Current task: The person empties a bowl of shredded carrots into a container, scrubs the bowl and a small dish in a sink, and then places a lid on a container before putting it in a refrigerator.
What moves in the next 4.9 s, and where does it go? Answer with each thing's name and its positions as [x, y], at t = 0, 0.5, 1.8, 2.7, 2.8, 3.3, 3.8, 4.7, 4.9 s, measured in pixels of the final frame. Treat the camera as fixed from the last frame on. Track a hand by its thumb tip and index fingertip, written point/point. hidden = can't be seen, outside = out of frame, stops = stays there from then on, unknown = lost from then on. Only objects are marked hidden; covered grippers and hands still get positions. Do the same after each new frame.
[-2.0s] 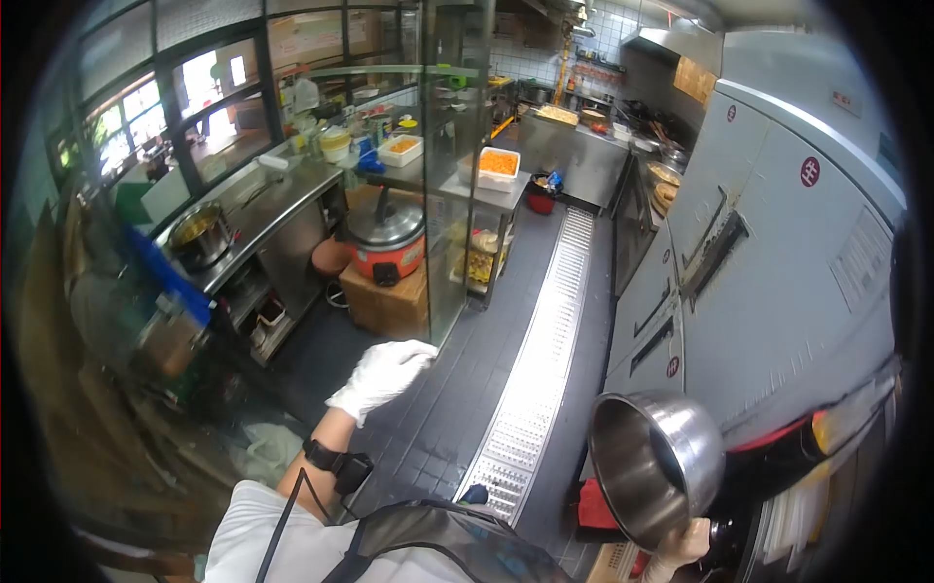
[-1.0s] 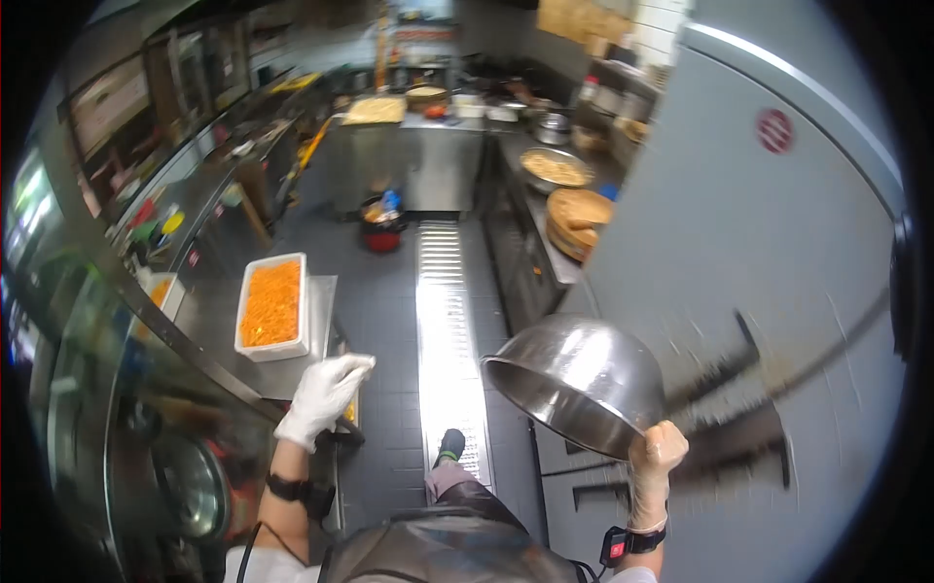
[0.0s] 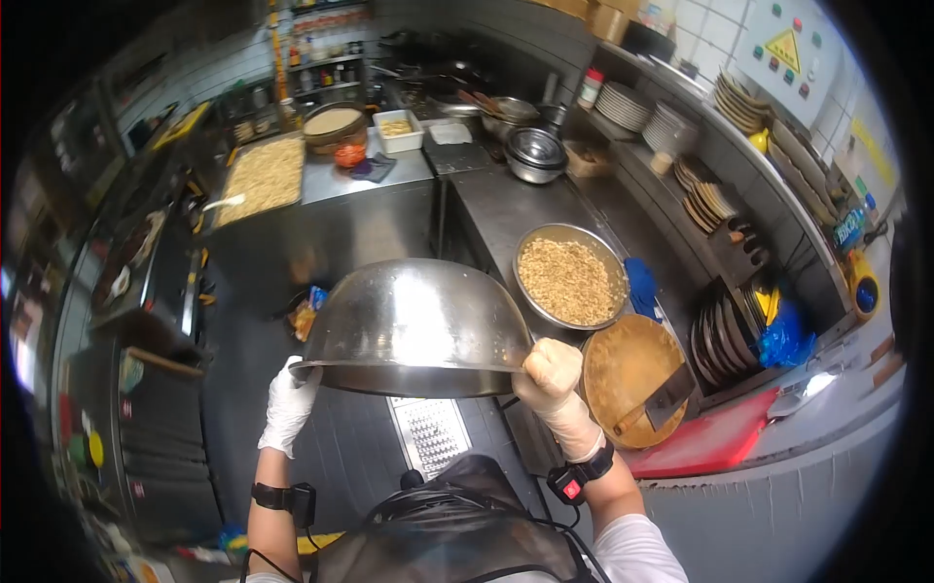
large stainless steel bowl: [414, 329] [465, 203] [493, 197] [529, 143] [535, 140] [470, 121] [447, 122] [493, 185] [532, 184]
left hand: [316, 373]/[309, 366] [404, 182]/[404, 179] [454, 168]/[457, 166] [496, 112]/[497, 111] [495, 110]/[497, 109] [411, 95]/[412, 94] [394, 96]/[393, 95] [446, 144]/[454, 146] [498, 173]/[508, 177]
right hand: [525, 362]/[537, 374] [526, 180]/[527, 179] [639, 265]/[646, 265] [463, 444]/[476, 456] [434, 461]/[444, 473] [389, 529]/[399, 537] [473, 424]/[488, 427] [462, 404]/[465, 414] [415, 432]/[414, 444]

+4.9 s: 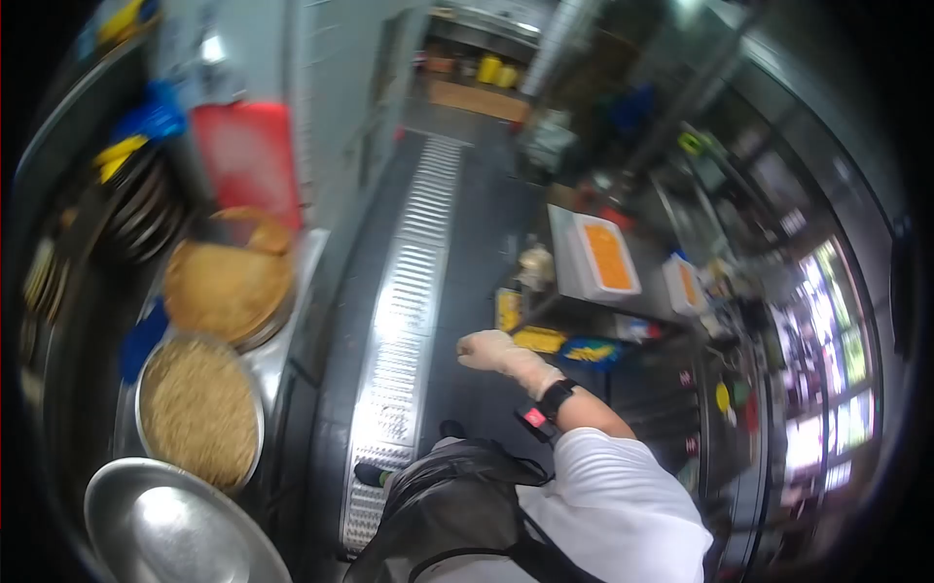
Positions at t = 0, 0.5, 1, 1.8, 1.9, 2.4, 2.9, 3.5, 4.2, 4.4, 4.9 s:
large stainless steel bowl: [182, 535] [451, 302] [638, 222] [661, 271] stops
left hand: [224, 581]/[209, 569] [411, 400]/[371, 379] [594, 212]/[588, 198] [637, 253]/[636, 252] [635, 246]/[636, 247] [541, 159]/[537, 163] [443, 102]/[443, 105] [447, 58]/[446, 62] [439, 28]/[439, 31] [426, 22]/[427, 24] [404, 18]/[404, 19]
right hand: [464, 360]/[465, 353] [598, 337]/[595, 336] [651, 303]/[642, 305] [684, 373]/[680, 375] [683, 362]/[679, 364] [663, 283]/[661, 282] [595, 191]/[591, 192] [552, 99]/[548, 99] [502, 51]/[499, 53] [477, 39]/[474, 40] [396, 1]/[394, 0]

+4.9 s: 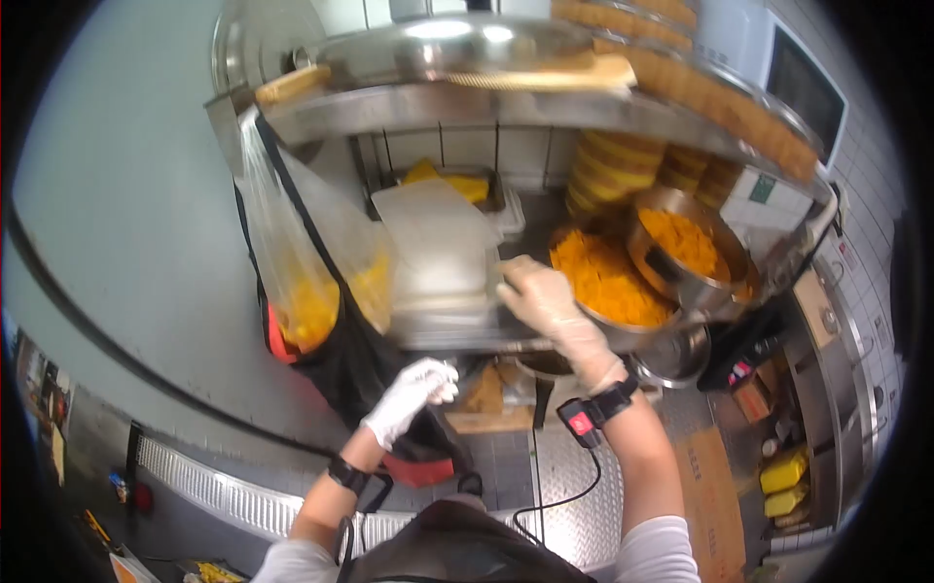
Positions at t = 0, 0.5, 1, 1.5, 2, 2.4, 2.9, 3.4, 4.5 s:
translucent white plastic lid: [435, 238] [433, 210] [531, 353] [319, 551] [209, 569] [140, 525] [123, 554] hidden hidden
left hand: [442, 375]/[453, 377] [447, 354]/[455, 355] [442, 410]/[421, 395] outside outside [142, 563]/[147, 563] [133, 578]/[135, 577] unknown
right hand: [505, 284]/[506, 276] [478, 222]/[476, 220] [648, 321]/[652, 318] [362, 508]/[339, 484] [218, 524]/[209, 514] [133, 474]/[131, 473] [102, 514]/[102, 516] unknown

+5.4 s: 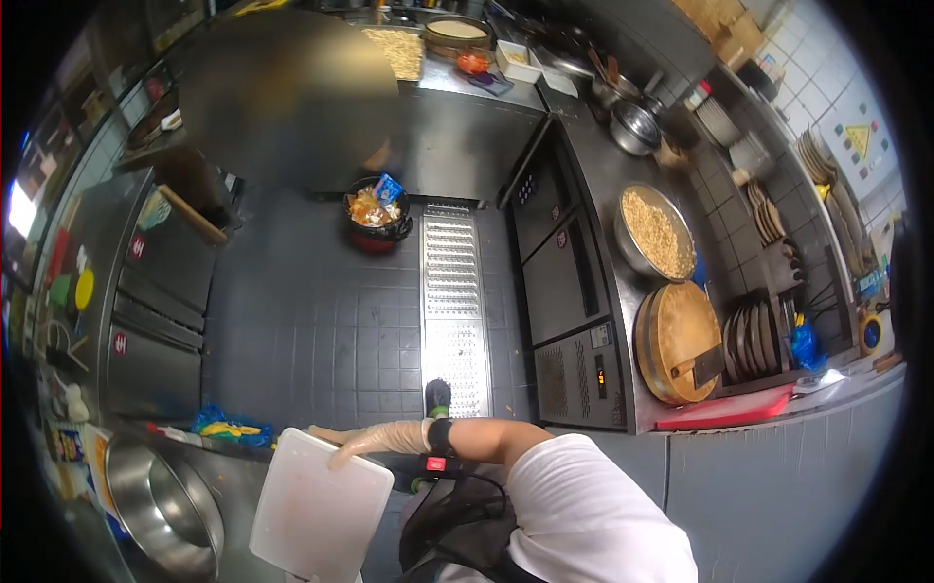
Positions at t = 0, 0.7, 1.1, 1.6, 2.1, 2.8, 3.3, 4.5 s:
translucent white plastic lid: [321, 507] [518, 186] [590, 148] [608, 161] [606, 160] [511, 212] [499, 260] [492, 286]
large white container of shredded carrots: [323, 513] [514, 193] [580, 149] [599, 162] [597, 162] [508, 213] [497, 262] [491, 287]
stainless steel refrigerator door: [540, 192] [540, 192] [540, 192] [544, 185] [523, 171] [502, 153] [499, 161] [499, 161]
left hand: [318, 561]/[306, 547] [461, 155]/[459, 151] [524, 137]/[524, 139] [561, 168]/[557, 185] [509, 150]/[513, 160] [480, 159]/[479, 151] [516, 204]/[514, 208] [516, 201]/[519, 209]
right hand: [336, 465]/[316, 448] [563, 215]/[547, 219] [604, 164]/[596, 173] [619, 170]/[617, 183] [617, 171]/[616, 183] [544, 221]/[535, 238] [514, 275]/[514, 284] [503, 295]/[506, 306]

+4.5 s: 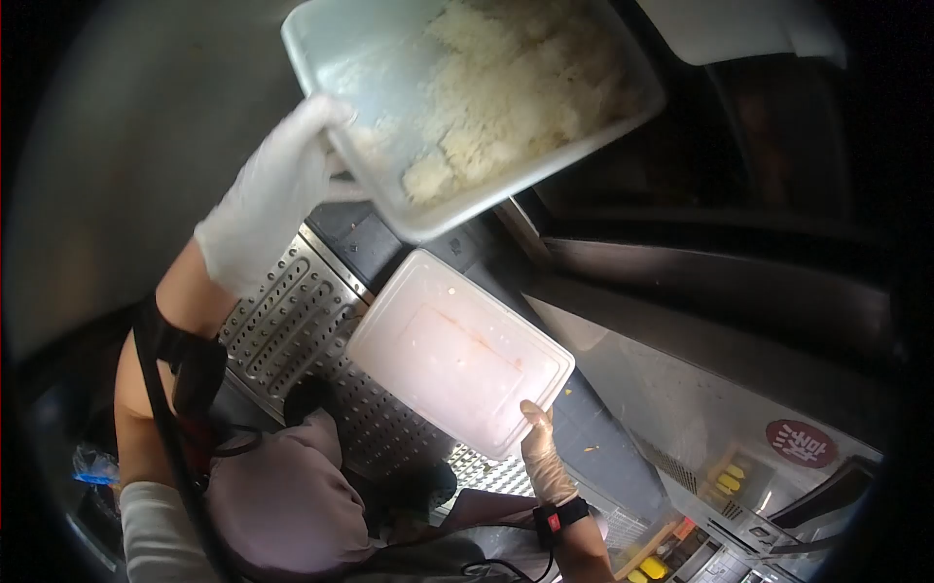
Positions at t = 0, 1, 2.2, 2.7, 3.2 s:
translucent white plastic lid: [461, 353] [486, 422] [545, 120] [573, 80] hidden
large white container of shredded carrots: [460, 359] [483, 427] [541, 131] [557, 92] hidden
white container of rice: [474, 102] [303, 291] [382, 317] stops
left hand: [346, 104]/[391, 111] [225, 334]/[245, 330] [497, 5]/[509, 34] [541, 33]/[457, 9] [628, 44]/outside
right hand: [524, 408]/[527, 383] [566, 480]/[553, 447] [595, 248]/[553, 212] [611, 147]/[568, 121] [483, 207]/[522, 179]

